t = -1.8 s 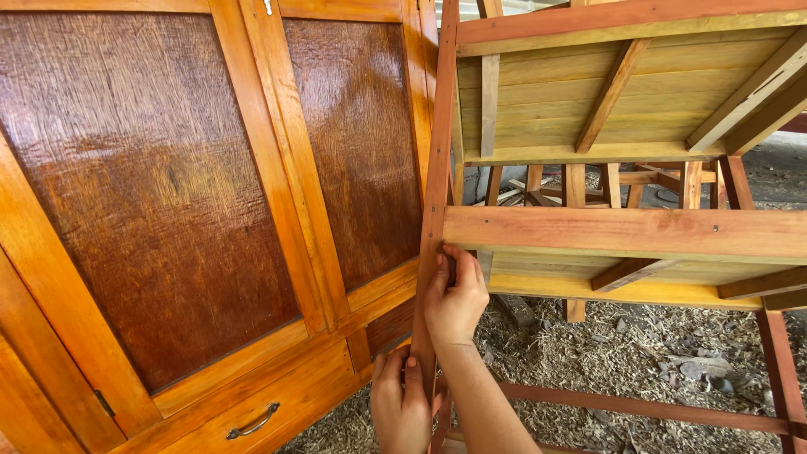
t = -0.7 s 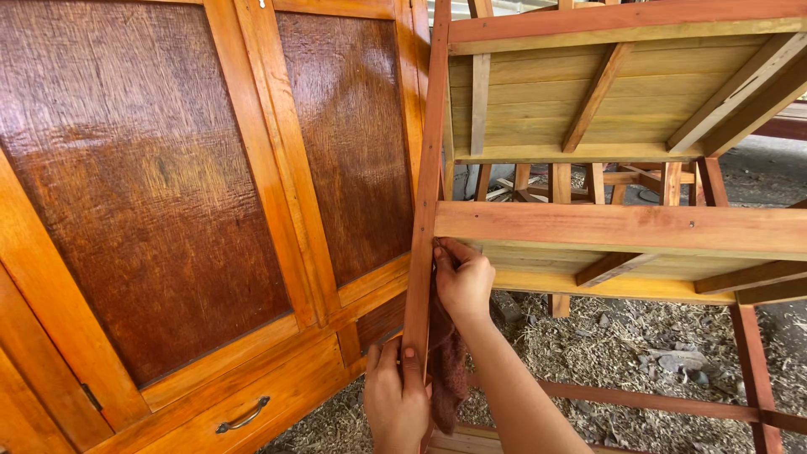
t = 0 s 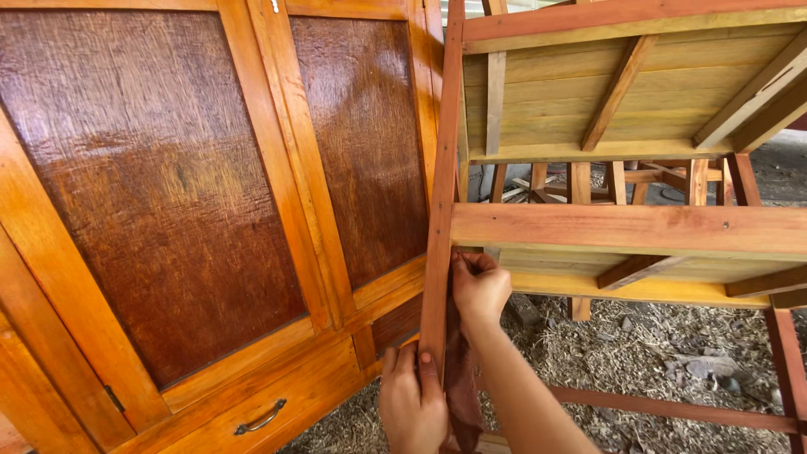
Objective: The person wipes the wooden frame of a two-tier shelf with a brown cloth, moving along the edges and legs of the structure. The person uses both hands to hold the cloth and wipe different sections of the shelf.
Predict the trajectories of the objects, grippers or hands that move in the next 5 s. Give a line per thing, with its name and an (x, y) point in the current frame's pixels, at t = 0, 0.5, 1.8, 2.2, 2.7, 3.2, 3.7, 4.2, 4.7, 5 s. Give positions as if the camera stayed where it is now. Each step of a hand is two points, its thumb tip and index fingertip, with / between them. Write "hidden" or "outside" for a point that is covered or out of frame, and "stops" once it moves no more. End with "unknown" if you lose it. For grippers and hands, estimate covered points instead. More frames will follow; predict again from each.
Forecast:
brown cloth: (462, 372) (463, 350) (458, 402) (464, 421) (461, 408) (469, 412) (469, 388) (464, 357) (466, 351) (471, 365)
right hand: (456, 256)/(462, 258) (462, 252)/(463, 245) (454, 328)/(455, 317) (453, 346)/(457, 340) (457, 334)/(459, 317) (455, 333)/(456, 326) (456, 304)/(456, 300) (451, 242)/(454, 242) (471, 263)/(474, 266) (458, 260)/(455, 254)

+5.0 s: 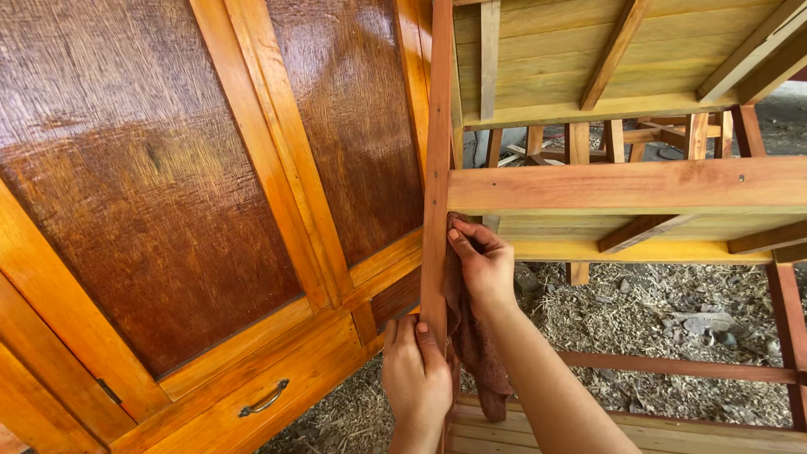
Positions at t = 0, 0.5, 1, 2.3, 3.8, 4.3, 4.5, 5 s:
brown cloth: (472, 334) (449, 424) (454, 395) (464, 385) (470, 402) (458, 371) (460, 388) (458, 371)
right hand: (454, 229)/(450, 223) (454, 388)/(452, 377) (449, 335)/(449, 331) (448, 314)/(453, 292) (449, 358)/(452, 355) (445, 307)/(442, 295) (448, 329)/(449, 323) (448, 314)/(445, 306)

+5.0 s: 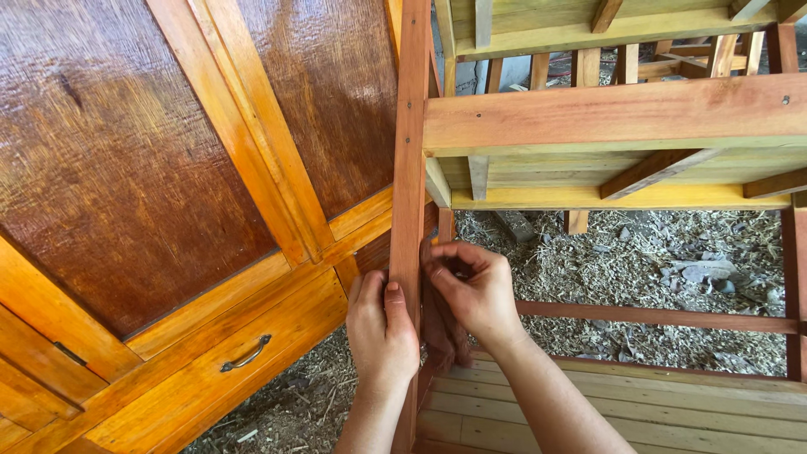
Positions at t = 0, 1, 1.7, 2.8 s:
brown cloth: (440, 325) (456, 333) (447, 277) (428, 372)
left hand: (394, 281)/(391, 280) (386, 280)/(388, 276) (395, 277)/(403, 277) (386, 309)/(383, 303)
right hand: (430, 267)/(428, 258) (434, 268)/(430, 264) (437, 185)/(440, 174) (424, 323)/(427, 312)

